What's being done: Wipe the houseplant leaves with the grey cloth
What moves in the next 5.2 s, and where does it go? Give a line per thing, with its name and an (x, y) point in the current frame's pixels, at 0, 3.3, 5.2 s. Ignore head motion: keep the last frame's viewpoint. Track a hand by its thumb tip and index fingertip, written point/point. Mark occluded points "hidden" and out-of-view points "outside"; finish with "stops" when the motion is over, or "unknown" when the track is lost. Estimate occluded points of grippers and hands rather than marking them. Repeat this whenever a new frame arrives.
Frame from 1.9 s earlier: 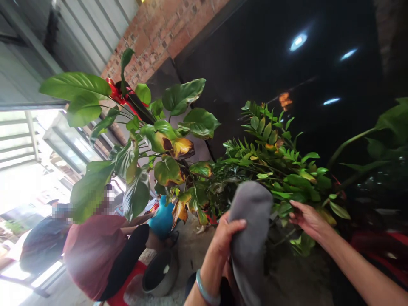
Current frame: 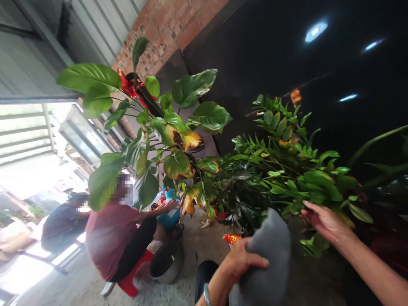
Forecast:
grey cloth: (266, 259) (240, 259) (239, 218)
left hand: (264, 254)/(261, 243) (238, 250)/(236, 249) (237, 195)/(237, 192)
right hand: (298, 204)/(307, 202) (302, 208)/(305, 203) (285, 254)/(280, 250)

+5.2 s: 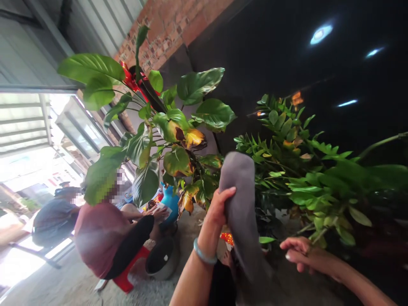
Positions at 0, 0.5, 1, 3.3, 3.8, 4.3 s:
grey cloth: (241, 217) (264, 253) (259, 242) (228, 225) (231, 227) (242, 225)
left hand: (240, 194)/(240, 192) (264, 242)/(264, 235) unknown
right hand: (285, 254)/(279, 250) (287, 256)/(286, 258) (260, 261)/(261, 237) (222, 217)/(225, 221) (226, 219)/(228, 224) (234, 215)/(238, 219)

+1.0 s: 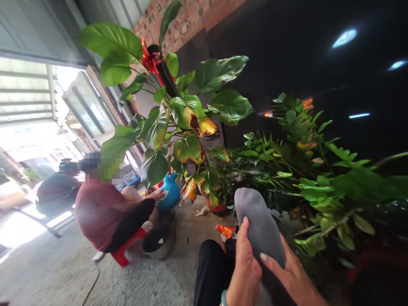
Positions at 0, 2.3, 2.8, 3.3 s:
grey cloth: (261, 234) (233, 215) (236, 217) (248, 216)
right hand: (262, 251)/(262, 230) (229, 207)/(230, 211) (233, 209)/(233, 214) (242, 206)/(243, 210)

